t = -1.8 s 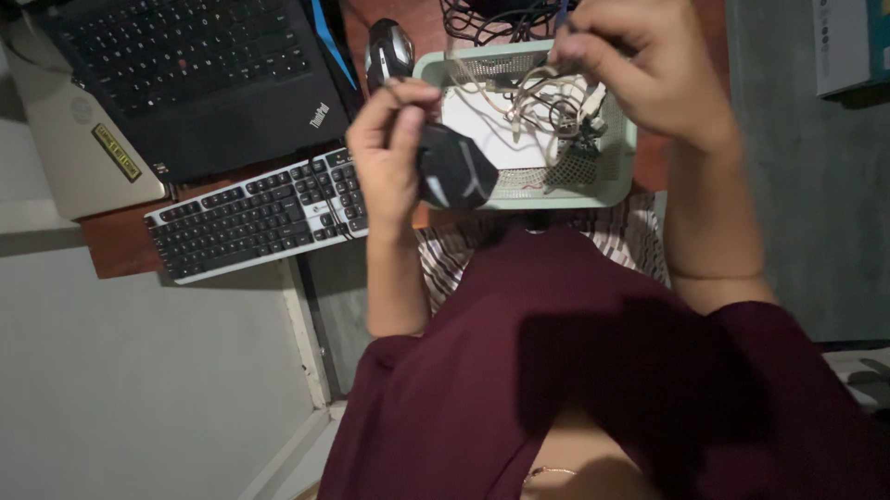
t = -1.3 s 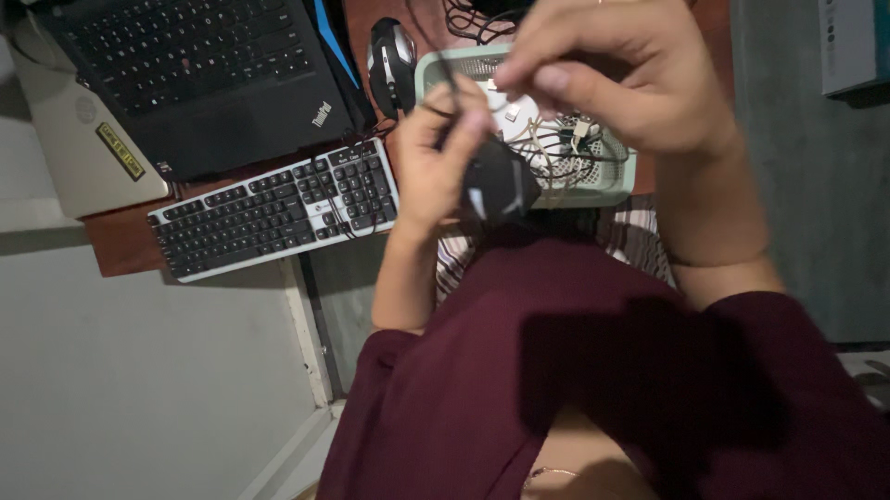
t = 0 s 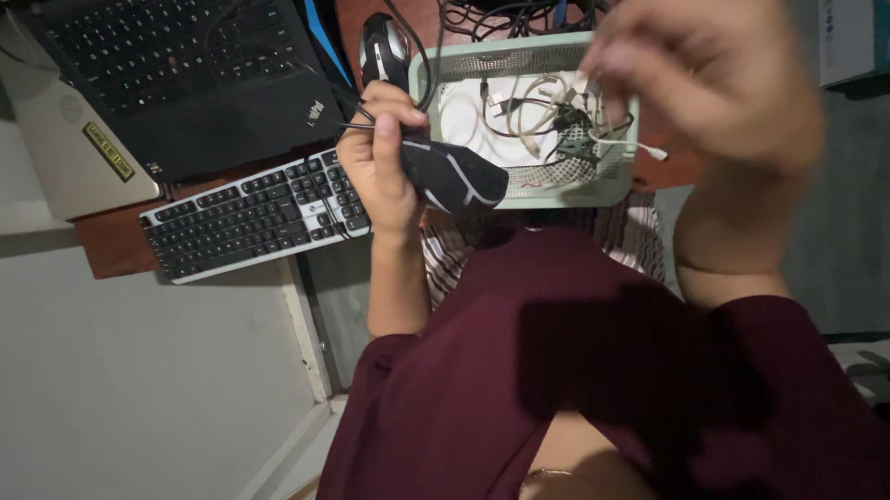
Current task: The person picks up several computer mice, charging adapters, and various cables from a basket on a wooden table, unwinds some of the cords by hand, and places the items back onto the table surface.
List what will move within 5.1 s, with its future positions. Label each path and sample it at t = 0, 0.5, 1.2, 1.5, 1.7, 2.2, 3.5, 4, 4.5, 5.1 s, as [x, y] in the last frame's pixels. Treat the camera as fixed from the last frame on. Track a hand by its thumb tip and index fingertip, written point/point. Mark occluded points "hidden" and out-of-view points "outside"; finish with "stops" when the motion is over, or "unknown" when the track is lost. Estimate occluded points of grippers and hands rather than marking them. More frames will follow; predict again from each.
black wired mouse with gray stripes: [453, 175] [492, 197] [494, 183] [451, 177] [410, 181] [323, 194] [374, 138] [510, 143] [470, 6] outside
beige USB cable: [535, 111] [539, 94] [524, 125] [507, 123] [509, 118] [505, 136] [498, 127] stops
left hand: [389, 117]/[418, 123] [477, 131]/[493, 139] [449, 93]/[482, 102] [371, 90]/[411, 98] [302, 107]/[345, 110] [121, 91]/[169, 98] [257, 76]/[297, 80] [440, 88]/[465, 76] outside outside
right hand: [637, 42]/[616, 62] [725, 2]/[680, 29] [567, 85]/[550, 17] [538, 161]/[526, 165] [550, 145]/[544, 139] [554, 134]/[569, 143] [627, 23]/[599, 29] [515, 156]/[507, 59] [467, 36]/outside outside

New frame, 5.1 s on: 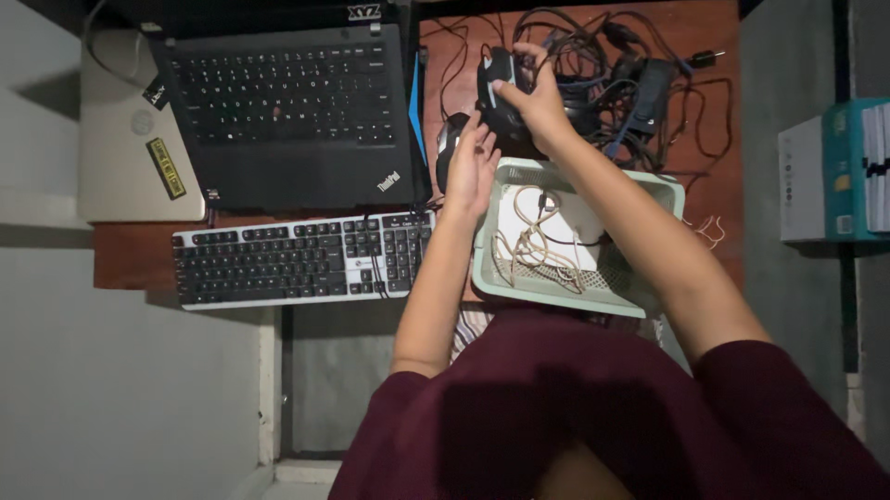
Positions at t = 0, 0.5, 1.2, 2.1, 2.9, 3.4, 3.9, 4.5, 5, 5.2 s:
black wired mouse with gray stripes: [503, 92] [498, 145] stops
beige USB cable: [535, 247] [535, 247] [535, 247] [535, 247] [541, 244] [543, 249] [550, 254] [615, 217] [604, 195] [584, 189]
left hand: [479, 129]/[479, 110] [476, 145]/[482, 126] [513, 230]/[522, 210] [516, 249]/[527, 232] [539, 272]/[527, 239] [534, 272]/[530, 249] [535, 260]/[534, 250] [567, 273]/[579, 267] [558, 232]/[583, 246] [548, 226]/[575, 225]
right hand: [493, 83]/[512, 44] [542, 118]/[542, 132] [596, 290]/[593, 259] [621, 262]/[624, 254] [656, 171]/[666, 164] [576, 234]/[580, 223] [570, 250]/[572, 243] [665, 226]/[668, 247] [567, 275]/[580, 213] [577, 245]/[582, 226]

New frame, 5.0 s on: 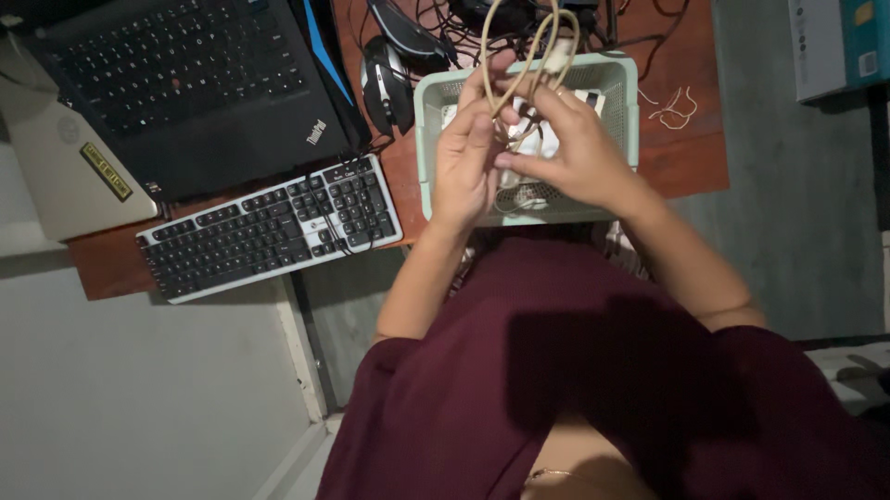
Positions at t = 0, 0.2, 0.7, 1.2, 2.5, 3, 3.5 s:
white charger with black band: [590, 101] [590, 101] [590, 101] [590, 101] [609, 39] hidden hidden
short white cable: [526, 199] [526, 199] [526, 199] [526, 199] [503, 171] [501, 173] [497, 164]
left hand: [476, 115]/[511, 127] [469, 113]/[502, 105] [462, 136]/[469, 108] [470, 149]/[471, 121] [519, 196]/[507, 187] [503, 194]/[494, 180] [478, 162]/[484, 150]
right hand: [500, 164]/[499, 88] [513, 130]/[514, 106] unknown

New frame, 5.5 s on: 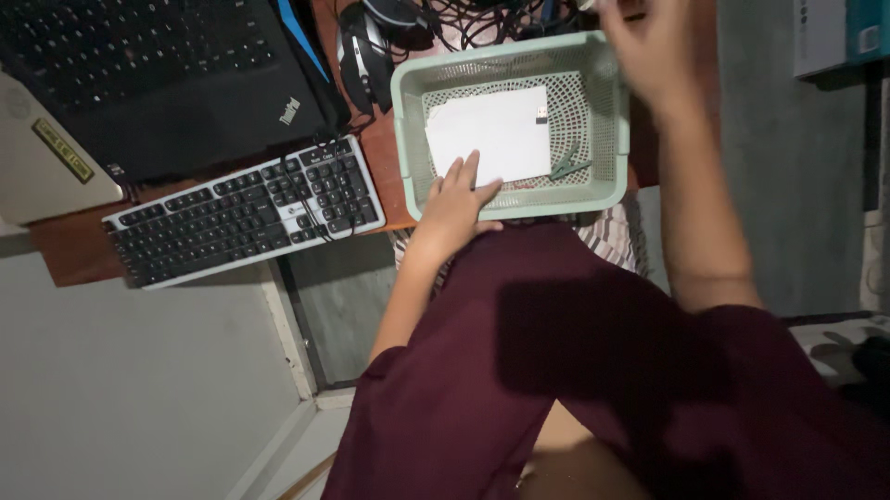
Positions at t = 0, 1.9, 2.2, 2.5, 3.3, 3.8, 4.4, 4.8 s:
beige USB cable: hidden outside [399, 11] [409, 26] [424, 49] stops
white charger with black band: hidden [588, 2] [563, 76] [547, 128] [541, 136] [541, 136] [541, 136] [535, 145]
short white cable: hidden [540, 15] [524, 75] [518, 77] [499, 87] stops
black adapter with thin cord: hidden [559, 50] [533, 117] [514, 162] [504, 184] stops
pale green plastic basket: [510, 129] outside outside outside outside outside outside outside
tangle of dark cables with power brick: [501, 19] hidden [495, 27] [498, 52] [499, 67] stops
right hand: [616, 18]/outside outside outside outside outside outside unknown

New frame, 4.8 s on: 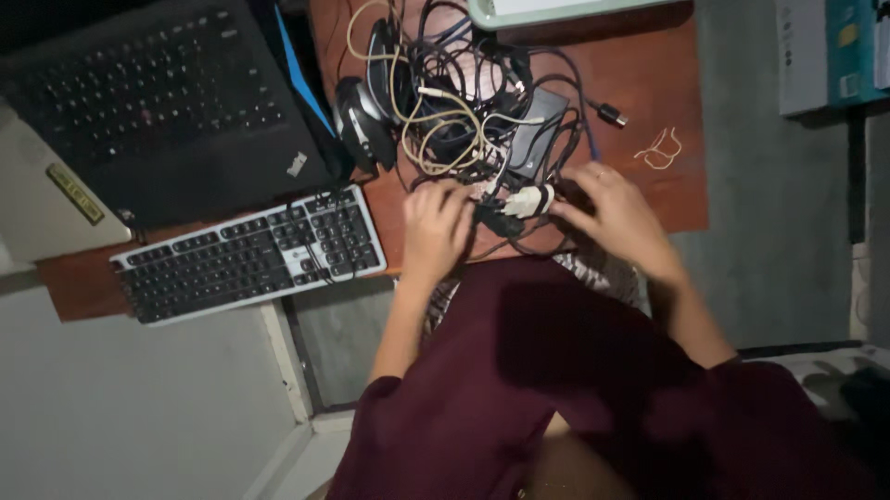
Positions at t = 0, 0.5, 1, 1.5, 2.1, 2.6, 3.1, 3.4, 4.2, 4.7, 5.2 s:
beige USB cable: [428, 111] [428, 111] [428, 111] [428, 111] [428, 111] [424, 137] [412, 179] [461, 206] [582, 154] [491, 177] [482, 156]
white charger with black band: [528, 201] [514, 217] [516, 227] [459, 211] [376, 209] [378, 220] stops
left hand: [472, 210]/[467, 187] [490, 236]/[493, 220] [481, 246]/[480, 234] [460, 244]/[437, 204] [382, 220]/[354, 203] [416, 179]/[395, 174] [373, 235]/[368, 217] [404, 257]/[405, 244] [453, 239]/[460, 229] [404, 217]/[411, 207] [372, 209]/[381, 200]
right hand: [563, 203]/[562, 180] [523, 238]/[522, 207] [517, 241]/[520, 219] [462, 234]/[475, 198] [561, 173]/[555, 159] [574, 203]/[569, 197] [534, 238]/[527, 230] [550, 246]/[551, 204] [653, 136]/[654, 124] [564, 191]/[555, 165] [527, 192]/[523, 183]

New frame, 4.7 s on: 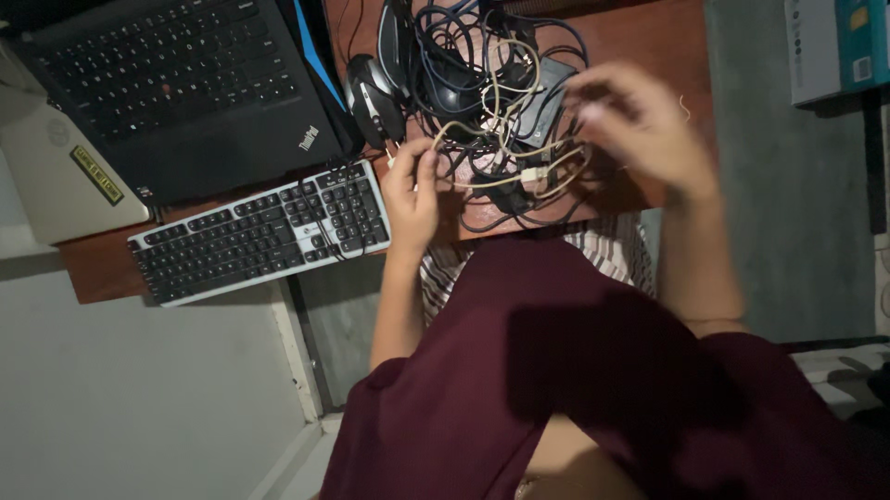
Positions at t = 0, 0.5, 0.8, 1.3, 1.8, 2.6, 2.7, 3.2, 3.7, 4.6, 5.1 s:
beige USB cable: [512, 128] [502, 109] [545, 89] [512, 118] [507, 159] [538, 164] [542, 174] [528, 174] [526, 168] [510, 146] [618, 109]
left hand: [431, 155]/[437, 148] [401, 146]/[409, 140] [425, 140]/[422, 126] [542, 208]/[541, 179] [460, 182]/[489, 203] [506, 183]/[523, 176] [508, 189]/[520, 178] [487, 183]/[503, 166] [482, 190]/[506, 175] [497, 164]/[497, 127] [515, 166]/[510, 161]
right hand: [585, 117]/[577, 93] [548, 130]/[544, 124] [598, 93]/[584, 90] [543, 103]/[535, 83] [553, 130]/[536, 122] [571, 163]/[555, 151] [572, 170]/[556, 157] [564, 162]/[545, 146] [542, 185]/[531, 158] [522, 180]/[514, 179] [633, 95]/[616, 105]

